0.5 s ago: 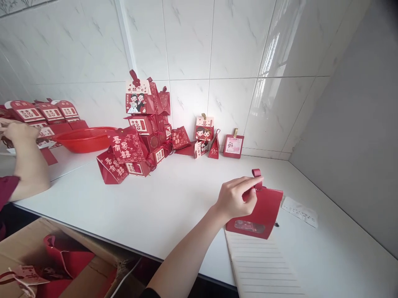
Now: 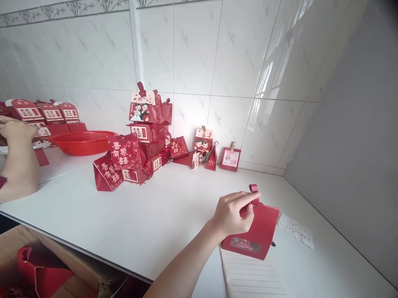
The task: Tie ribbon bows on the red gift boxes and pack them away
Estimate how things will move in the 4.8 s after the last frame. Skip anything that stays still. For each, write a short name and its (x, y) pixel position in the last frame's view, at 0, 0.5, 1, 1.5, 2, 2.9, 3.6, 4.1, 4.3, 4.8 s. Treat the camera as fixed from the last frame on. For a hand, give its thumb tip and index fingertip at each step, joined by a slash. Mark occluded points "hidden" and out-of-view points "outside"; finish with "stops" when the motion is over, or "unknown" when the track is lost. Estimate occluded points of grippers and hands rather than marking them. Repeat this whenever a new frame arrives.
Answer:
left hand: (249, 205)/(264, 197) (249, 206)/(264, 196) (246, 205)/(264, 192) (253, 202)/(267, 195) (255, 204)/(266, 204) (252, 208)/(270, 204) stops

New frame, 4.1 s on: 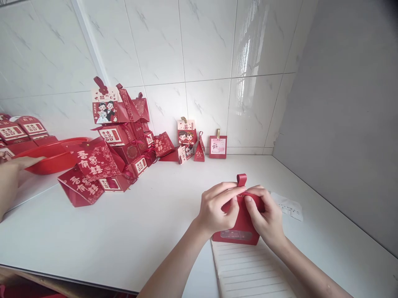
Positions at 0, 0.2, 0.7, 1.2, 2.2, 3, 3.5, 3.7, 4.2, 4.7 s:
left hand: (233, 197)/(249, 190) (232, 196)/(249, 190) (233, 194)/(249, 188) (233, 196)/(249, 188) (234, 197)/(250, 191) (240, 197)/(250, 191) (238, 197)/(251, 191) (238, 197)/(250, 190) (240, 196)/(250, 191) (242, 198)/(250, 192)

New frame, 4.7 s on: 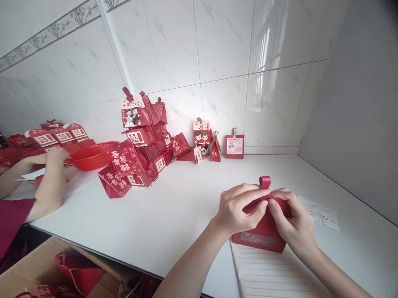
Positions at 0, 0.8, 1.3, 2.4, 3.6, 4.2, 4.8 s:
red gift box with window and strap handle: (261, 223) (262, 226) (260, 227) hidden (259, 227) (251, 215) (256, 213)
left hand: (263, 198)/(272, 193) (260, 198)/(272, 193) (264, 201)/(270, 192) (181, 204)/(179, 197) (204, 208)/(204, 199) (218, 171)/(230, 179) (257, 193)/(253, 192)

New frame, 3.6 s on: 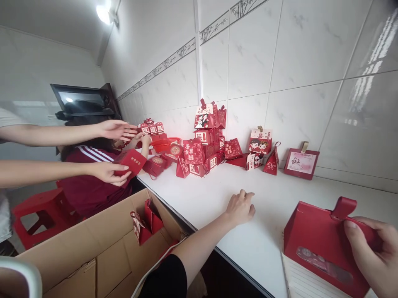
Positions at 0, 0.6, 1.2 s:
red gift box with window and strap handle: (325, 248) (316, 230) (324, 228)
left hand: (252, 209)/(253, 201) (279, 177)/(292, 189) (330, 209)/(324, 205)
right hand: (344, 224)/(347, 227) (335, 209)/(333, 214) (341, 217)/(341, 222)

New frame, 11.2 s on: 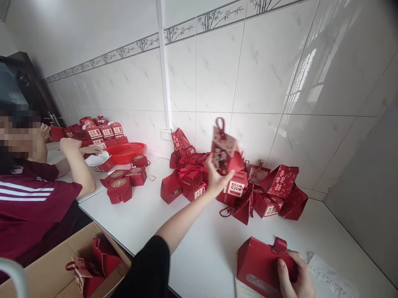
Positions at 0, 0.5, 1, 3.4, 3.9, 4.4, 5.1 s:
red gift box with window and strap handle: (264, 268) (263, 269) (262, 271) (260, 261) (256, 256) (252, 251) (245, 250)
bride-and-groom gift box with red loop: hidden (121, 193) (155, 200) (238, 212) stops
small red gift box with ribbon bow: hidden hidden hidden (184, 168) (184, 166) (192, 176) (192, 183)

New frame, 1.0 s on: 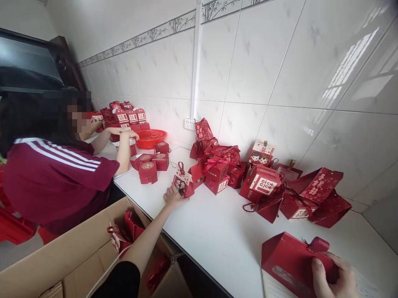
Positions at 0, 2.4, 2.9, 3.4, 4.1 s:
red gift box with window and strap handle: (294, 267) (293, 258) (288, 252) (284, 246) (278, 244)
bride-and-groom gift box with red loop: (183, 184) (269, 207) stops
small red gift box with ribbon bow: hidden (206, 157) (206, 155) (214, 166) (217, 173)
left hand: (188, 199)/(173, 182) (213, 170)/(212, 170) (203, 159)/(201, 158) (212, 167)/(210, 164) (219, 184)/(212, 170)
right hand: (314, 258)/(320, 256) (313, 254)/(313, 250) unknown

